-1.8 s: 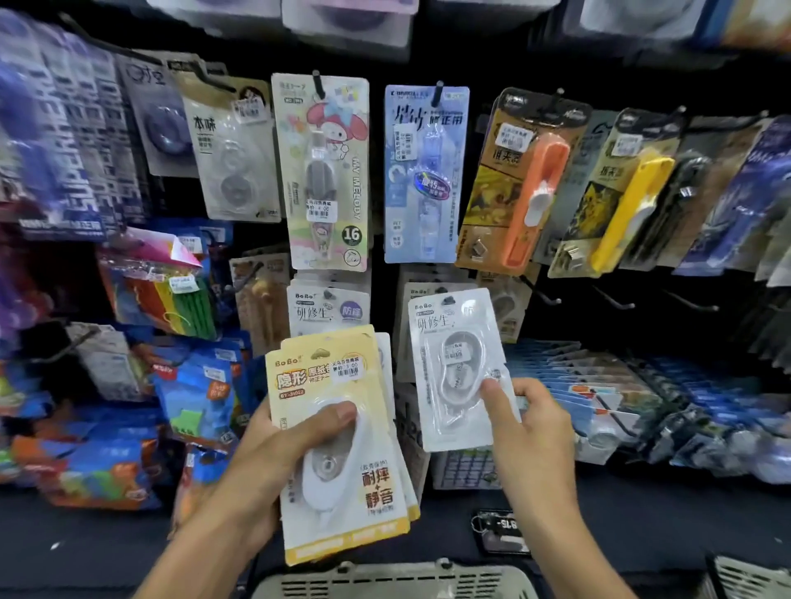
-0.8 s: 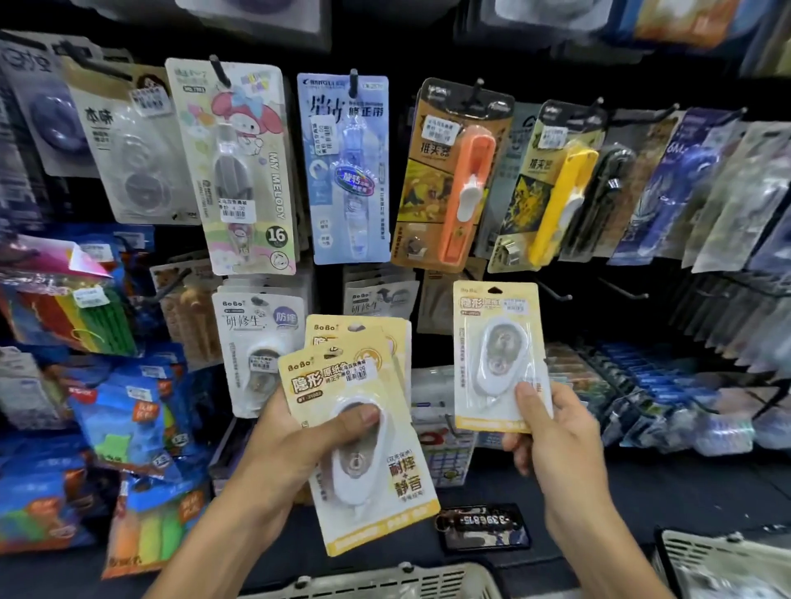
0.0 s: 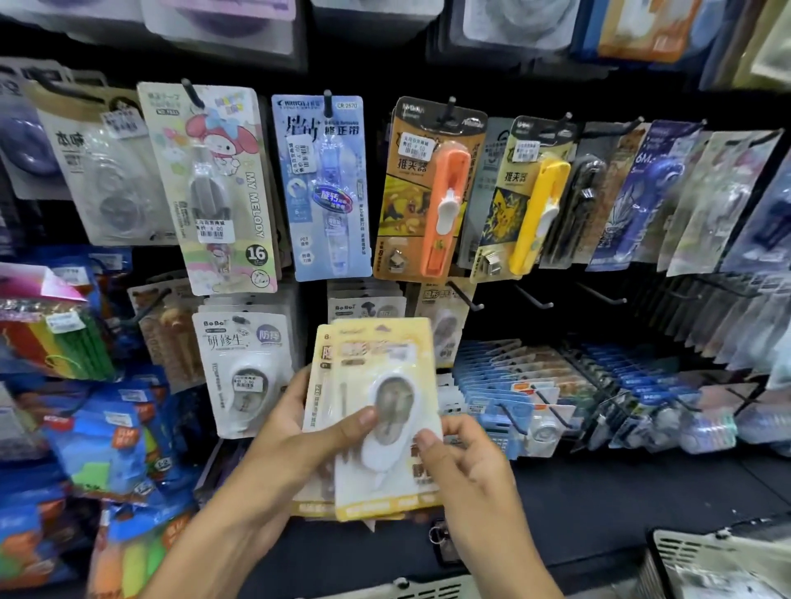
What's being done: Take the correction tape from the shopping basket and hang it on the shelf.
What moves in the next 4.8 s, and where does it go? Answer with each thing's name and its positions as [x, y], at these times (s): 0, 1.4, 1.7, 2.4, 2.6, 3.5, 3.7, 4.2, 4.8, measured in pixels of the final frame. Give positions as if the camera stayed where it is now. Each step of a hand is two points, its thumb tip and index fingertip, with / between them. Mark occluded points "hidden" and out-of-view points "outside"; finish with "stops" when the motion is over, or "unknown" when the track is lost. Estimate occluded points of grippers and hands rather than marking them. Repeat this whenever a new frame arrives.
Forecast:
yellow correction tape pack: [384, 417] hidden [433, 331] hidden hidden hidden hidden hidden hidden
yellow correction tape pack: [319, 420] [485, 367] [505, 371] [446, 369] stops
white correction tape pack: hidden [338, 409] [338, 408] [342, 407] [357, 416] [363, 404] stops
left hand: [384, 428]/[356, 371] [307, 398]/[314, 362] [307, 398]/[314, 362] [311, 392]/[317, 361] [330, 399]/[337, 372] [311, 506]/[318, 482] outside outside outside
right hand: [416, 431]/[415, 439] [513, 395]/[512, 406] [537, 397]/[531, 405] [478, 426]/[501, 401] [378, 459]/[374, 447] [401, 532]/[422, 486] outside outside outside

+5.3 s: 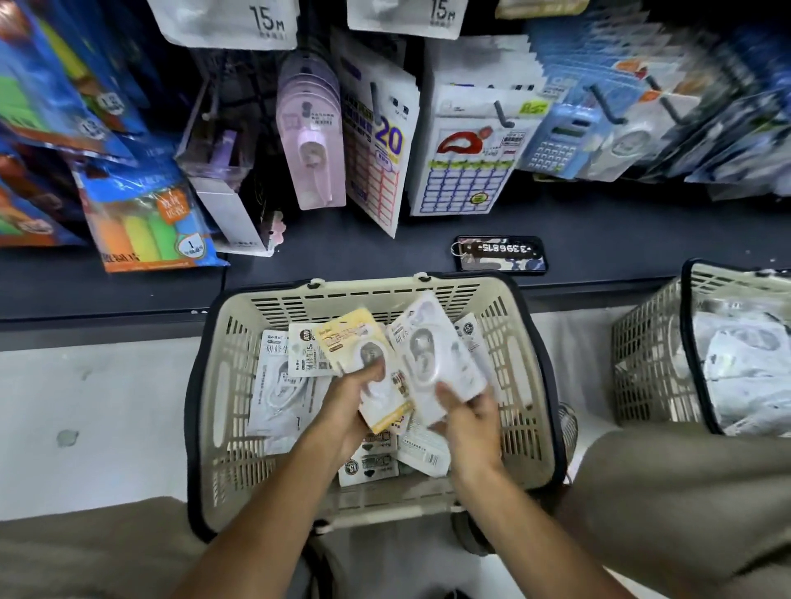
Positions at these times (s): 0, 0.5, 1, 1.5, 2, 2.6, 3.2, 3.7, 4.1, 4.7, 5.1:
yellow correction tape pack: [368, 368] [315, 332] hidden hidden hidden [316, 325] hidden hidden hidden hidden hidden
white correction tape pack: [435, 356] [363, 370] [320, 398] [310, 397] hidden hidden hidden hidden hidden hidden hidden
white correction tape pack: [405, 348] [405, 348] [389, 346] [344, 383] [320, 398] [322, 393] hidden hidden hidden hidden hidden
yellow correction tape pack: hidden hidden hidden hidden hidden [422, 365] [346, 381] [303, 376] [296, 364] [143, 61] outside
white correction tape pack: hidden hidden hidden hidden hidden hidden hidden [382, 343] [390, 357] [475, 124] outside
left hand: [386, 365]/[390, 361] [376, 356]/[377, 362] [347, 380]/[298, 375] [329, 368]/[338, 369] [334, 360]/[302, 368] [342, 361]/[325, 353] [335, 342]/[355, 360] [336, 366]/[313, 353] [322, 349]/[316, 345] [238, 87]/[236, 39] outside
right hand: [430, 388]/[436, 377] [367, 415]/[364, 419] [403, 391]/[410, 341] [327, 388]/[362, 385] [425, 409]/[388, 373] [429, 339]/[419, 347] [371, 349]/[380, 361] [377, 377]/[375, 337] [431, 345]/[422, 344] [513, 178]/[491, 203] outside

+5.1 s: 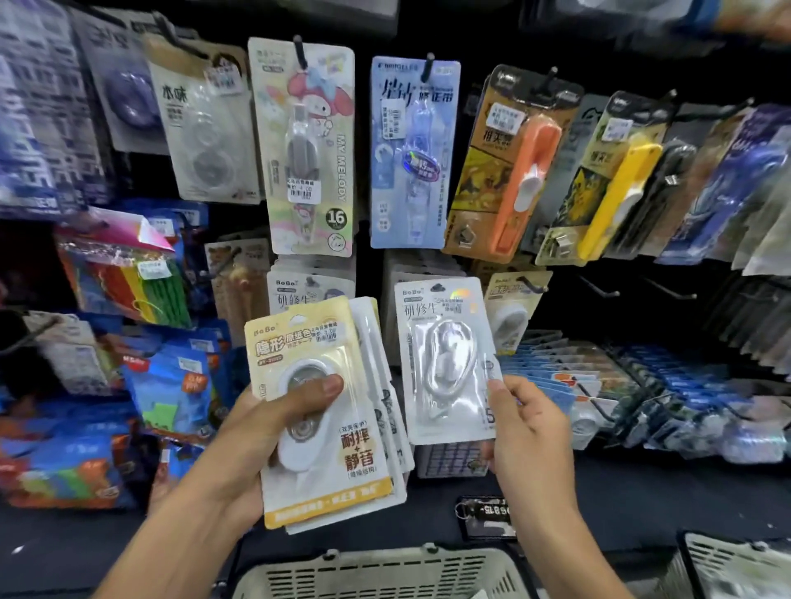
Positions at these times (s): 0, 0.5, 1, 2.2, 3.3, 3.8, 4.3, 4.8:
yellow correction tape pack: hidden hidden [391, 321] [354, 309] [321, 356] [378, 354] [543, 352] [499, 361]
white correction tape pack: hidden hidden hidden [351, 415] [442, 355] [438, 349] stops
white correction tape pack: hidden hidden [371, 421] [446, 357] hidden hidden hidden hidden
yellow correction tape pack: [318, 411] [326, 411] [476, 346] [524, 326] [524, 326] [524, 326] hidden hidden
white correction tape pack: [447, 359] [424, 322] [424, 322] hidden hidden hidden hidden hidden
left hand: [349, 410]/[346, 367] [356, 405]/[350, 368] [388, 411]/[379, 369] [379, 411]/[347, 339] [280, 344]/[299, 329] [345, 342]/[368, 332] [374, 378]/[367, 329] [366, 434]/[360, 384]
right hand: [494, 378]/[476, 398] [404, 425]/[407, 405] [506, 379]/[496, 390] [471, 386]/[463, 388] [466, 394]/[450, 390] [414, 399]/[407, 391] [585, 374]/[568, 380] [488, 582]/[480, 564]

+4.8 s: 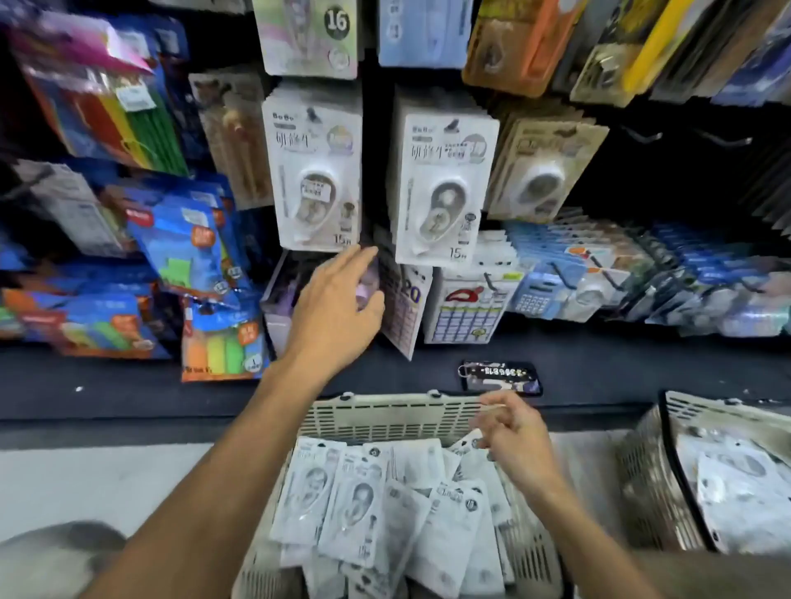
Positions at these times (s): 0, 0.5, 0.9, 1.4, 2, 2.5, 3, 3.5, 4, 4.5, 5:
white correction tape pack: [307, 490] [313, 488] [310, 484] [311, 473] [293, 466] [305, 536] [298, 521] hidden hidden hidden hidden
white correction tape pack: [355, 504] [353, 515] [350, 497] [350, 490] [350, 482] [305, 469] [287, 467] hidden hidden hidden hidden
white correction tape pack: hidden hidden hidden hidden hidden hidden [378, 495] [320, 481] [306, 486] hidden hidden
white correction tape pack: hidden hidden hidden hidden hidden hidden [330, 498] [336, 498] [343, 499] [373, 470] [336, 470]
left hand: [375, 292]/[368, 247] [307, 504]/[320, 488] [324, 519]/[321, 487] [329, 476]/[314, 462] [303, 466]/[290, 455] [320, 459]/[303, 455] [302, 468]/[286, 461] [325, 463]/[319, 470] [320, 465]/[286, 460] [350, 470]/[336, 464] [350, 472]/[322, 462]
right hand: [484, 421]/[478, 407] [366, 546]/[385, 523] [334, 515]/[367, 516] [354, 487]/[349, 481] [364, 501]/[368, 513] [341, 479]/[333, 495] [394, 518]/[389, 518] [344, 503]/[348, 514] [352, 523]/[345, 523] [391, 484]/[396, 490] [432, 549]/[384, 517]

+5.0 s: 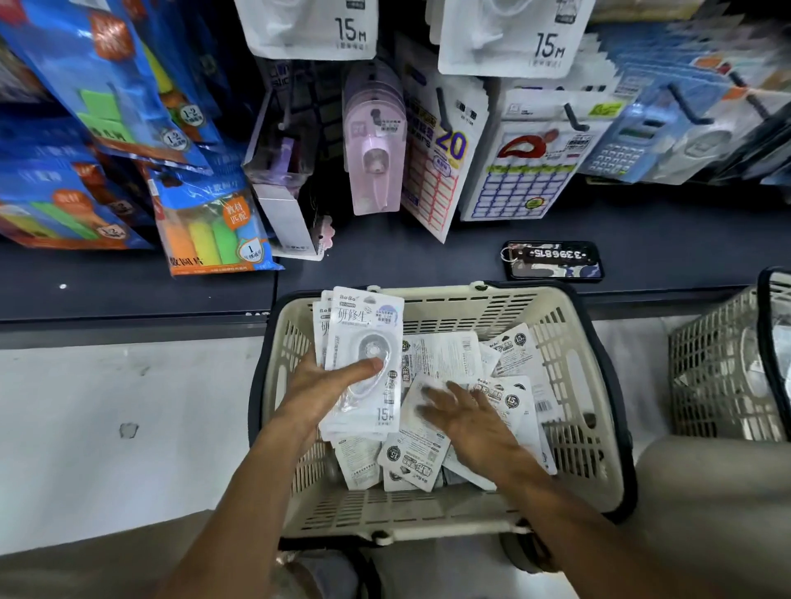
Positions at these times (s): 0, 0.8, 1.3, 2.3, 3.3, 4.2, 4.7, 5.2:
white correction tape pack: [363, 362] [450, 276] outside outside hidden hidden hidden hidden
yellow correction tape pack: [418, 435] [589, 213] outside outside stops
left hand: [381, 365]/[347, 354] [497, 304]/[439, 248] outside outside outside outside outside outside
right hand: [469, 431]/[418, 401] [621, 262]/[603, 237] outside outside outside outside outside outside

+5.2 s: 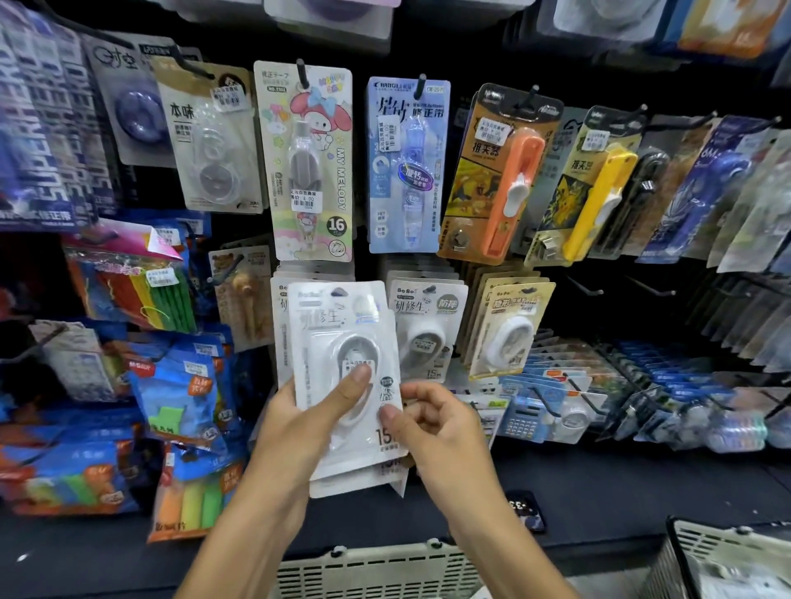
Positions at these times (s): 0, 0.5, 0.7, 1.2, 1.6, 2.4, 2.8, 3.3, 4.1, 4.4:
white correction tape pack: hidden [314, 366] [313, 361] [320, 359] [388, 367] [432, 356] [419, 326] [421, 377] [455, 485] [454, 480]
white correction tape pack: [347, 374] [437, 355] [450, 360] [434, 345] [432, 326] stops
left hand: [375, 375]/[357, 356] [307, 362]/[304, 337] [306, 361]/[303, 336] [311, 360]/[306, 329] [375, 367]/[369, 346] [346, 388]/[332, 323] [343, 392]/[332, 327] [345, 394]/[337, 330] [396, 575]/[390, 514] [385, 569]/[380, 515]
right hand: [382, 404]/[387, 395] [472, 379]/[471, 376] [479, 384]/[478, 382] [450, 406]/[481, 387] [413, 378]/[433, 339] [454, 367]/[454, 340] [435, 413]/[420, 344] [421, 401]/[418, 346] [492, 539]/[490, 520] [438, 518]/[440, 503]

